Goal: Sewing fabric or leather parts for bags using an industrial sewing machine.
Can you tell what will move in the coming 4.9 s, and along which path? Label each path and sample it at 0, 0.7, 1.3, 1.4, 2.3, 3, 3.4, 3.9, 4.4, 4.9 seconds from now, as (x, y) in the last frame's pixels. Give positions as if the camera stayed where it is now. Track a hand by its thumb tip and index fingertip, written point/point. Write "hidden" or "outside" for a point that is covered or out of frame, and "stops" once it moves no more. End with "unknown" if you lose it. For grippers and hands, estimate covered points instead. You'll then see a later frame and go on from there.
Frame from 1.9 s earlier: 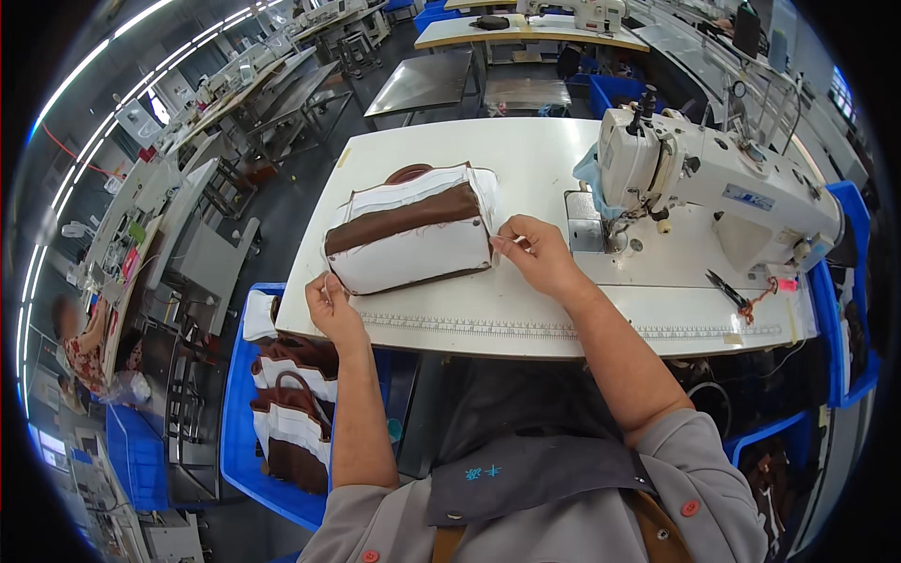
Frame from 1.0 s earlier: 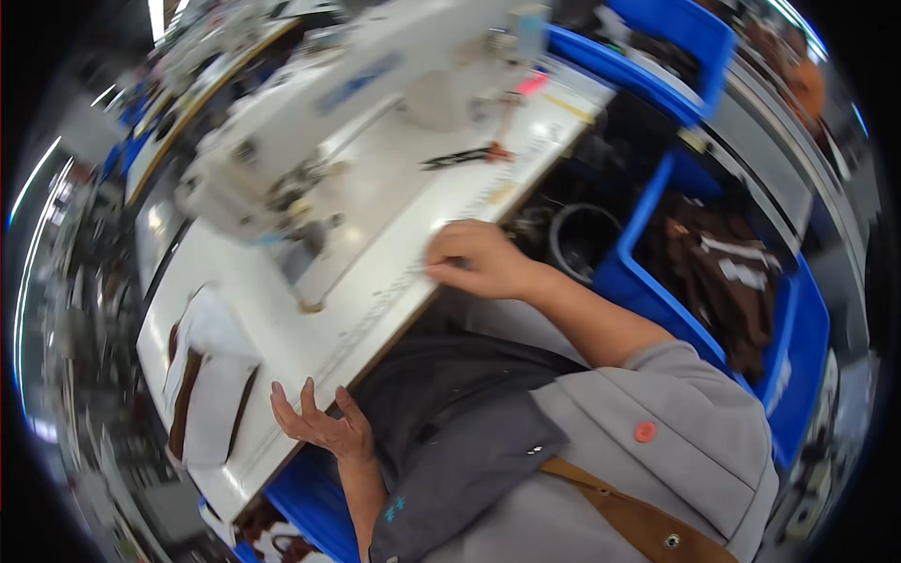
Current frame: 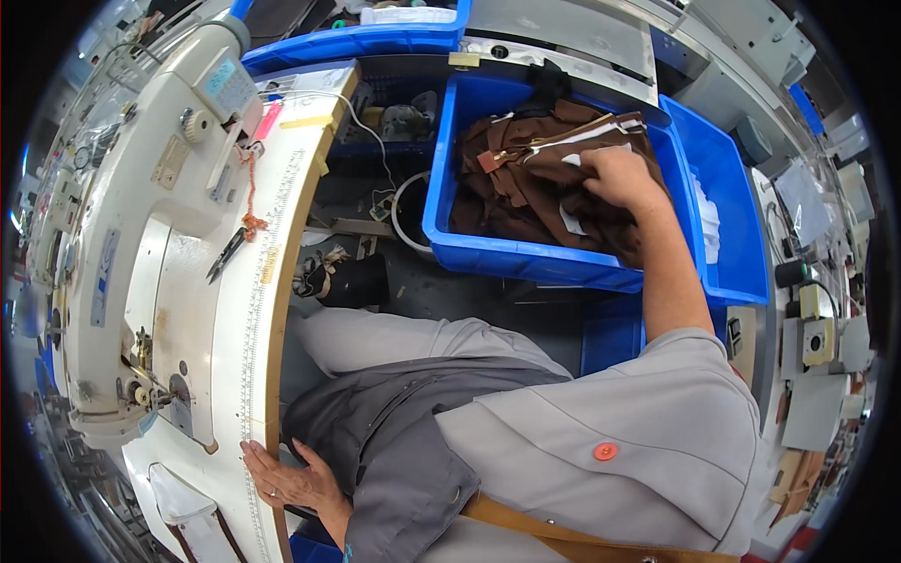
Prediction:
brown zippered bag lining: (570, 172) (365, 478) (366, 336) (354, 297) (260, 439) (261, 544) outside outside outside outside
second brown bag lining with white label: hidden hidden (512, 158) (544, 168) (596, 178) (474, 256) stops
left hand: (288, 442)/(251, 442) (400, 402)/(279, 363) (293, 377)/(286, 355) (269, 363)/(261, 335) (187, 496)/(176, 469) outside outside outside (270, 504)/(233, 510) (263, 552)/(249, 551)
right hand: (586, 184)/(588, 168) (346, 377)/(327, 372) (474, 189)/(460, 173) (522, 281)/(497, 214) (581, 175)/(589, 162) (232, 452)/(184, 472) (263, 513)/(256, 527) (229, 506)/(226, 505) (227, 501)/(221, 499) (261, 545)/(244, 534)

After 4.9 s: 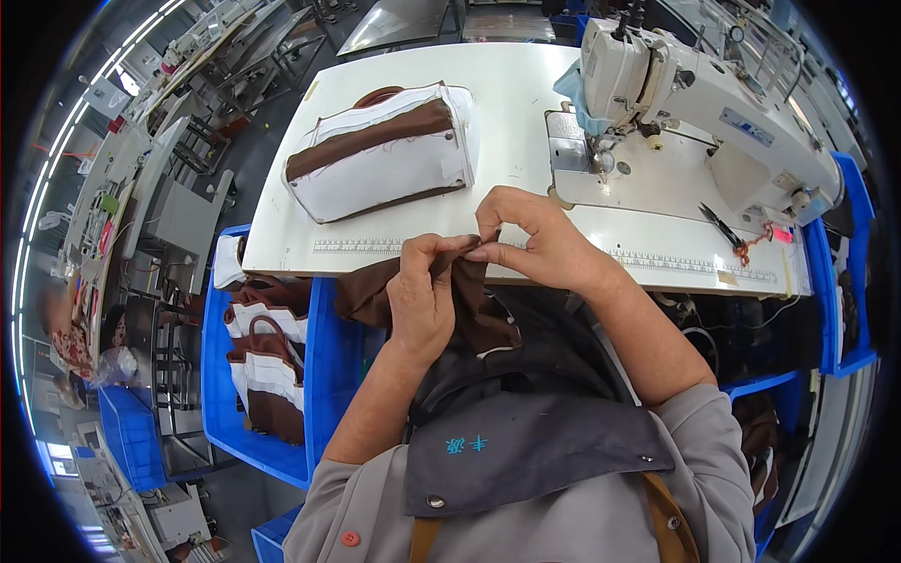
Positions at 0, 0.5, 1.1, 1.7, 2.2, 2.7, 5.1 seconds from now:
white and brown bag shell with handles: (379, 152) (379, 152) (379, 152) (379, 152) (380, 144) (377, 146) (444, 118)
brown zippered bag lining: (422, 289) (362, 273) (352, 236) (363, 236) (364, 232) (358, 231) (508, 247)
left hand: (442, 256)/(446, 238) (330, 254)/(333, 235) (436, 202)/(427, 189) (471, 178)/(454, 166) (464, 164)/(447, 158) (460, 162)/(443, 156) (567, 174)/(564, 176)
right hand: (477, 265)/(483, 239) (380, 269)/(395, 249) (460, 183)/(452, 158) (482, 161)/(481, 151) (483, 156)/(479, 162) (471, 170)/(476, 161) (594, 188)/(587, 177)

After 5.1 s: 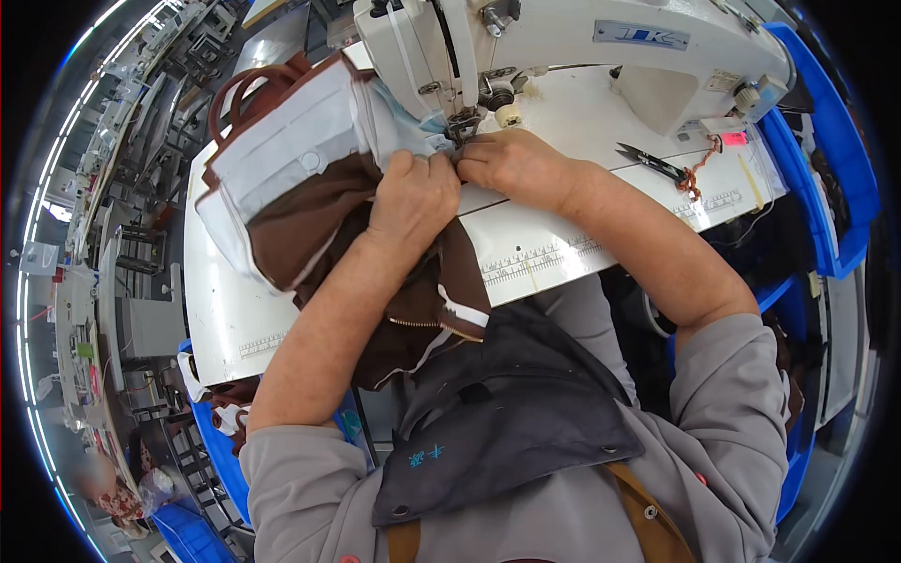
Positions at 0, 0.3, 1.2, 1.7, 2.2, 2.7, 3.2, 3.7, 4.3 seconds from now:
white and brown bag shell with handles: (300, 172) (299, 179) (294, 161) (289, 153) (292, 155) (298, 155) (295, 157) (294, 135) (288, 142)
brown zippered bag lining: (401, 289) (414, 290) (425, 277) (425, 274) (426, 275) (430, 281) (426, 280) (412, 265) (382, 270)
left hand: (439, 179)/(436, 183) (441, 191)/(439, 192) (443, 164)/(442, 167) (442, 163)/(442, 161) (440, 161)/(439, 161) (439, 164)/(438, 164) (435, 172)/(443, 157) (430, 148)/(427, 148) (414, 175)/(417, 160)
right hand: (475, 182)/(462, 172) (489, 181)/(483, 176) (492, 161)/(489, 159) (491, 142)/(495, 141) (498, 79)/(488, 114) (484, 164)/(478, 155) (487, 169)/(482, 160) (481, 154)/(480, 143) (499, 142)/(503, 133)

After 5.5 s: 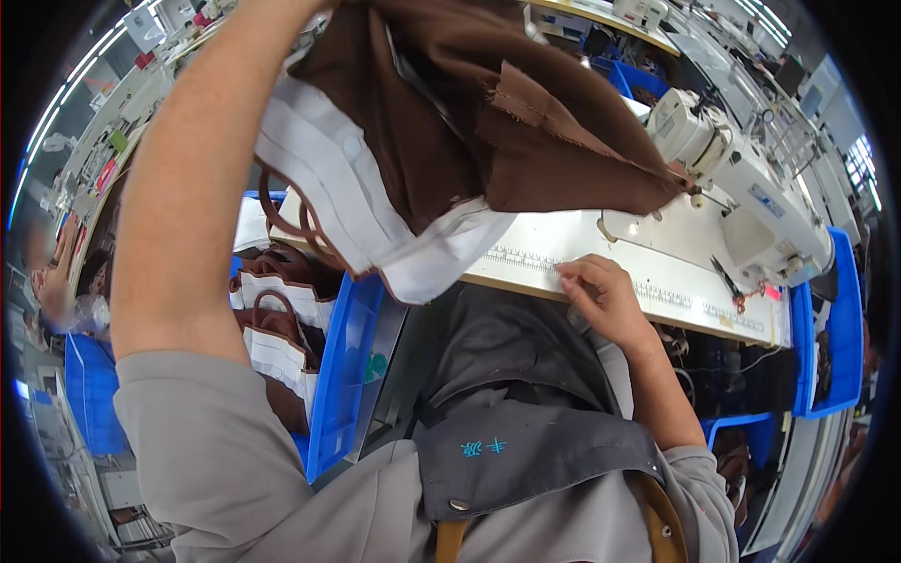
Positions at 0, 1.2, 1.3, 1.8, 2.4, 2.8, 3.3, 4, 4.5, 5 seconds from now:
white and brown bag shell with handles: (352, 190) (403, 213) (399, 212) (401, 214) (411, 218) (413, 220) (416, 219) (437, 214) (433, 219) (426, 223)
brown zippered bag lining: (542, 120) (492, 133) (485, 131) (507, 90) (517, 154) (523, 153) (523, 154) (534, 143) stops
left hand: (395, 9)/(393, 9) (514, 220)/(505, 205) (513, 216)/(504, 205) (509, 213)/(505, 214) (505, 231)/(505, 234) (508, 234)/(506, 233) (511, 233)/(509, 232) (545, 216)/(545, 210) (541, 213)/(543, 208) (509, 228)/(524, 198)
right hand: (569, 286)/(564, 271) (506, 126)/(550, 126) (514, 117)/(552, 119) (549, 67)/(550, 67) (547, 221)/(557, 203) (530, 203)/(543, 193) (578, 179)/(576, 183) (557, 196)/(552, 202) (534, 218)/(532, 207) (531, 222)/(536, 219)

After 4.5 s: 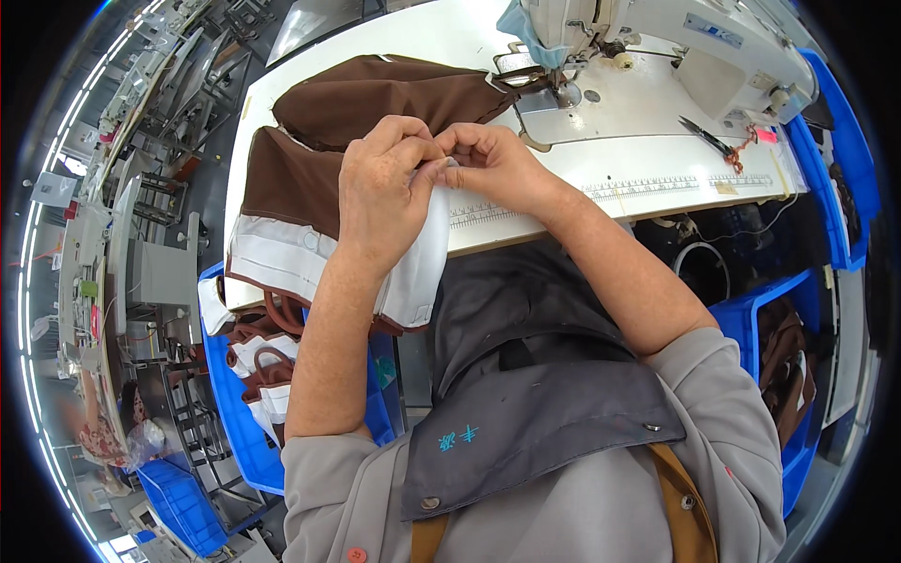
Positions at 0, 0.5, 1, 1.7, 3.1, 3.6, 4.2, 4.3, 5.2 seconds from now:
white and brown bag shell with handles: (324, 236) (324, 241) (328, 236) (329, 236) (426, 176) (427, 173) (450, 175) (450, 177) (458, 170)
brown zippered bag lining: (387, 99) (390, 100) (384, 98) (381, 113) (561, 118) (559, 114) hidden hidden hidden
left hand: (436, 165)/(433, 159) (411, 198)/(412, 157) (427, 186)/(424, 165) (426, 188)/(418, 179) (548, 129)/(537, 123) (545, 120)/(543, 109) (546, 153)/(552, 121) stops
right hand: (434, 172)/(427, 162) (437, 177)/(442, 170) (440, 182)/(448, 178) (452, 133)/(451, 122) (562, 144)/(567, 126) (560, 129)/(563, 132) (563, 131)/(568, 130) (566, 131)/(572, 131) (580, 131)/(570, 124)

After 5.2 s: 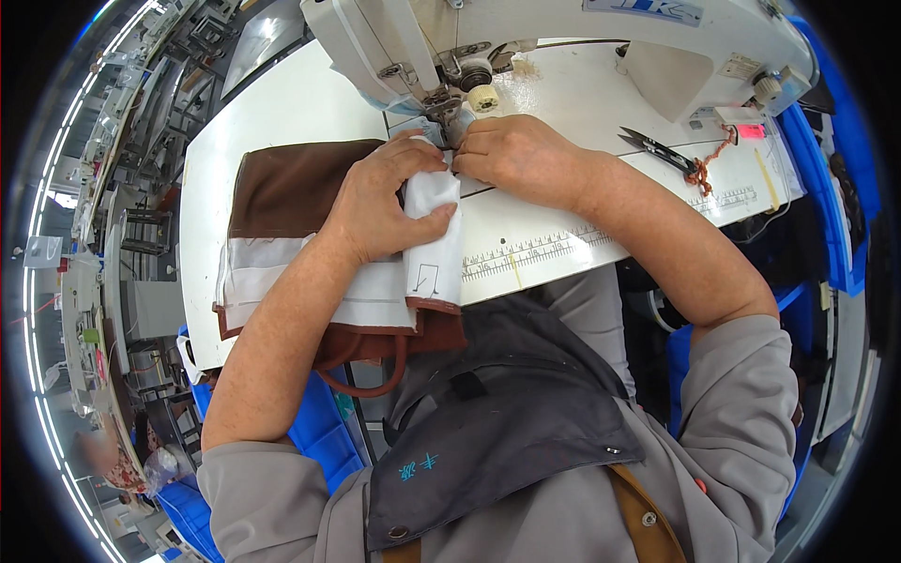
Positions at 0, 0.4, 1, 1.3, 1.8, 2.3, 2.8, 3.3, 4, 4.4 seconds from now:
white and brown bag shell with handles: (338, 253) (342, 238) (342, 235) (344, 234) (346, 231) (348, 234) (348, 237) (347, 237) (347, 235) (343, 229)
left hand: (436, 207)/(436, 167) (445, 187)/(438, 149) (439, 179)/(436, 145) (440, 176)/(436, 144) (439, 173)/(436, 140) (440, 174)/(438, 144) (447, 178)/(437, 145) (445, 179)/(438, 147) (435, 175)/(430, 144) (428, 160)/(417, 134)
right hand: (481, 173)/(468, 165) (481, 154)/(470, 146) (477, 148)/(468, 141) (475, 147)/(467, 141) (480, 103)/(475, 105) (493, 61)/(481, 84) (473, 161)/(463, 149) (476, 159)/(467, 145) (479, 162)/(477, 155) (477, 151)/(467, 141)

